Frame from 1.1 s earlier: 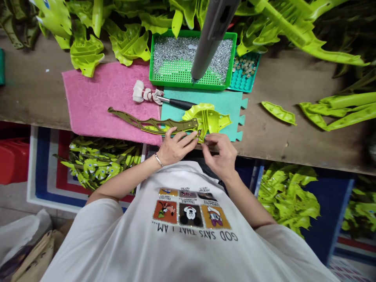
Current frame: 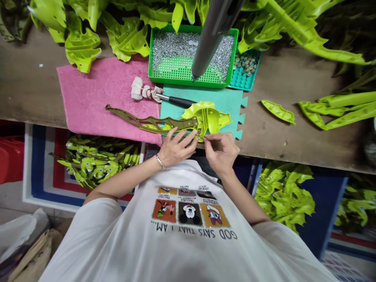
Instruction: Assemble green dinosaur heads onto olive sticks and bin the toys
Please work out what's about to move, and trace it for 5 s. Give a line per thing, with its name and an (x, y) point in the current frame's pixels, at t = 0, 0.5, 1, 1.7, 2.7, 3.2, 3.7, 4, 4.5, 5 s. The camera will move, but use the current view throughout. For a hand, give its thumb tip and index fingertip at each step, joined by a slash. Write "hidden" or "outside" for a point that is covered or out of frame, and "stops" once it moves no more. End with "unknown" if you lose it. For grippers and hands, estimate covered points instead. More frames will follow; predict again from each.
olive lattice blade: (150, 124) (149, 122) (150, 122) (149, 122) (151, 122) (151, 122) (151, 122) (151, 122) (151, 122) (126, 114)
green dinosaur head with blue eye and long horn: hidden hidden hidden hidden hidden outside (127, 42) (183, 117) (222, 115) (209, 122)
left hand: (193, 150)/(198, 141) (193, 149)/(199, 138) (192, 147)/(199, 138) (196, 149)/(202, 138) (140, 92)/(140, 79) outside unknown
right hand: (206, 139)/(206, 140) (205, 138)/(213, 138) (205, 137)/(214, 139) (205, 138)/(212, 141) (219, 125)/(222, 124) (235, 129)/(238, 130) (197, 135)/(200, 120) (208, 134)/(204, 122) (240, 130)/(241, 118) (230, 130)/(228, 121)

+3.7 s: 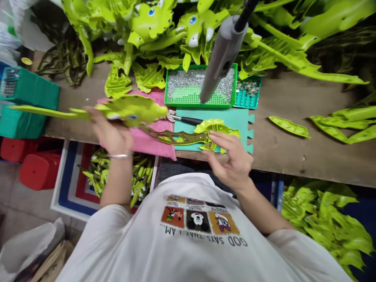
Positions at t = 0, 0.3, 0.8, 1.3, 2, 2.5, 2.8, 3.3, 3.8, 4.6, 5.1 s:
olive lattice blade: (170, 137) (170, 137) (170, 137) (147, 132) (149, 130) (148, 130) (149, 129) (145, 126) (148, 132) (141, 127) (166, 145)
green dinosaur head with blue eye and long horn: (151, 82) (195, 134) (229, 132) (218, 138) (214, 135) (214, 135) (213, 135) (223, 134) (212, 136) (221, 140) (224, 146)
right hand: (208, 150)/(209, 137) (218, 148)/(214, 138) (248, 145)/(248, 134) (239, 145)/(236, 137) (237, 139)/(231, 133) (237, 139)/(231, 134) (232, 137)/(230, 130) (245, 129)/(241, 130) (226, 143)/(225, 137) (170, 138)/(168, 138) (233, 138)/(235, 129)

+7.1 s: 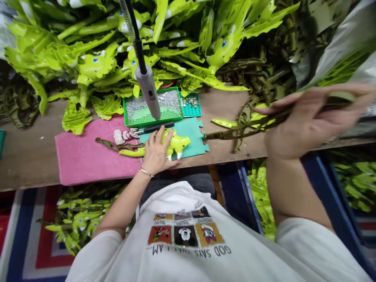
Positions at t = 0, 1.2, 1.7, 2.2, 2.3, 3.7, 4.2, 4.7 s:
olive lattice blade: (115, 146) (113, 149) (113, 143) (108, 139) (111, 127) (81, 131) (73, 130) (74, 127)
green dinosaur head with blue eye and long horn: (173, 143) (172, 147) (167, 148) (160, 146) (159, 139) (137, 142) stops
olive lattice stick with handle: hidden (214, 123) (219, 129) (219, 125) (218, 128) (190, 133) (190, 135) (189, 137)
olive lattice stick with handle: hidden (243, 121) (244, 124) (215, 115) stops
left hand: (177, 160)/(171, 131) (172, 160)/(172, 138) (171, 160)/(171, 139) (173, 162)/(159, 144) (159, 162)/(142, 148) (145, 149)/(140, 142) stops

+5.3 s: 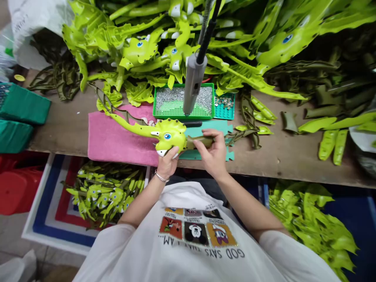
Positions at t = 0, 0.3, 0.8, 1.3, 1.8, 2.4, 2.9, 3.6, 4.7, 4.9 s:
olive lattice blade: (109, 103) (108, 105) (100, 93) (103, 84) (103, 94) (117, 109) (119, 114) stops
green dinosaur head with blue eye and long horn: (171, 136) (170, 137) (168, 140) (165, 138) (160, 139) (155, 139) (155, 138) (154, 138) (154, 135) (155, 134)
olive lattice stick with handle: (232, 138) (230, 139) (232, 148) (233, 154) (228, 152) (226, 144) (206, 147) (217, 152) (219, 142) (224, 139)
olive handle cover: (199, 143) (193, 144) (188, 150) (190, 154) (185, 153) (173, 150) hidden hidden hidden hidden
green pod-shaped shell: (263, 118) (263, 118) (263, 118) (263, 118) (263, 118) (263, 118) (263, 118) (263, 118) (303, 116) (222, 143)
left hand: (179, 146)/(173, 135) (180, 147)/(174, 135) (182, 153)/(177, 141) (177, 151)/(172, 141) (176, 151)/(170, 141) (164, 160)/(165, 163) (184, 153)/(192, 143) (182, 155)/(187, 148) (187, 152)/(191, 142) (193, 154)/(194, 140)
right hand: (195, 140)/(200, 133) (188, 151)/(186, 137) (190, 157)/(181, 142) (186, 161)/(181, 144) (183, 160)/(179, 147) (173, 156)/(176, 151) (283, 119)/(287, 115) (270, 117)/(275, 113) (302, 125)/(310, 116) (247, 136)/(251, 136)

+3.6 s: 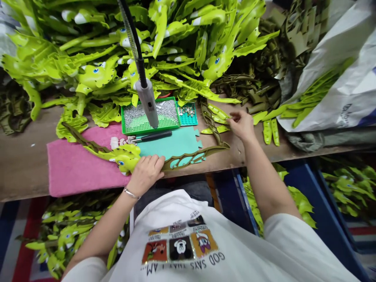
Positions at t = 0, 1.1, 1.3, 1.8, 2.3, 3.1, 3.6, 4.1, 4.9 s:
olive lattice blade: (84, 141) (84, 142) (86, 143) (87, 143) (86, 143) (83, 143) (79, 156) (77, 158) (73, 159)
green dinosaur head with blue eye and long horn: (128, 157) (127, 154) (129, 153) (130, 154) (131, 154) (128, 156) (124, 164) (123, 164) (121, 162)
olive lattice stick with handle: (189, 157) (189, 149) (193, 145) (192, 148) (190, 149) (189, 149) (179, 151) (178, 151) (180, 147)
olive lattice stick with handle: (210, 122) (210, 122) (210, 122) (210, 122) (210, 122) (210, 122) (219, 119) (206, 130) (206, 130)
green pod-shaped shell: (215, 130) (215, 130) (215, 130) (215, 130) (215, 130) (215, 130) (224, 130) (236, 130) (169, 159)
green pod-shaped shell: (220, 120) (239, 118) (189, 149) (185, 154) (183, 153) (186, 153) (176, 156) (176, 155) hidden
left hand: (159, 168)/(162, 160) (164, 163)/(165, 153) (169, 165)/(167, 151) (172, 168)/(166, 155) (174, 167)/(168, 154) (164, 166)/(164, 158) (164, 169)/(159, 161) (163, 168)/(160, 159) (167, 168)/(164, 166)
right hand: (225, 119)/(228, 115) (242, 124)/(246, 116) (208, 139)/(212, 138) (181, 162)/(186, 151) (178, 163)/(182, 153) (209, 151)/(204, 146) (223, 137)/(224, 128) (232, 134)/(234, 121) (171, 160)/(172, 153)

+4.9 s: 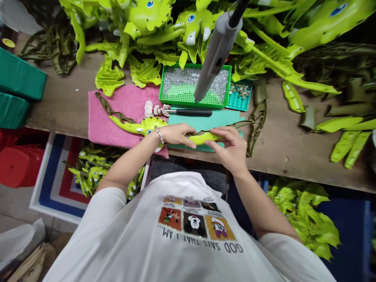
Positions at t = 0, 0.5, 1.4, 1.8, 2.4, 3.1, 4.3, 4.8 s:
olive lattice blade: (110, 110) (112, 110) (111, 112) (111, 109) (110, 108) (103, 98) hidden (106, 110)
green dinosaur head with blue eye and long horn: (152, 127) (152, 126) (151, 125) (151, 125) (152, 126) (149, 121) (151, 107) (159, 134)
olive lattice stick with handle: (220, 129) (221, 128) (218, 128) (223, 128) (220, 128) (232, 132) (232, 130) (204, 135)
olive handle cover: hidden hidden hidden hidden hidden hidden (180, 115) (178, 142)
green pod-shaped shell: (204, 139) (206, 138) (198, 139) (198, 140) (204, 138) (219, 134) (198, 119) (204, 140)
left hand: (199, 147)/(192, 144) (197, 148)/(193, 142) (200, 143)/(192, 143) (198, 146)/(191, 144) (197, 145)/(193, 141) (182, 133)/(198, 108) (225, 127)/(222, 128) (149, 136)/(157, 117)
right hand: (206, 140)/(209, 133) (226, 130)/(225, 133) (200, 144)/(197, 136) (199, 145)/(196, 136) (223, 131)/(223, 138) (192, 139)/(188, 130) (222, 129)/(224, 127) (212, 141)/(209, 128)

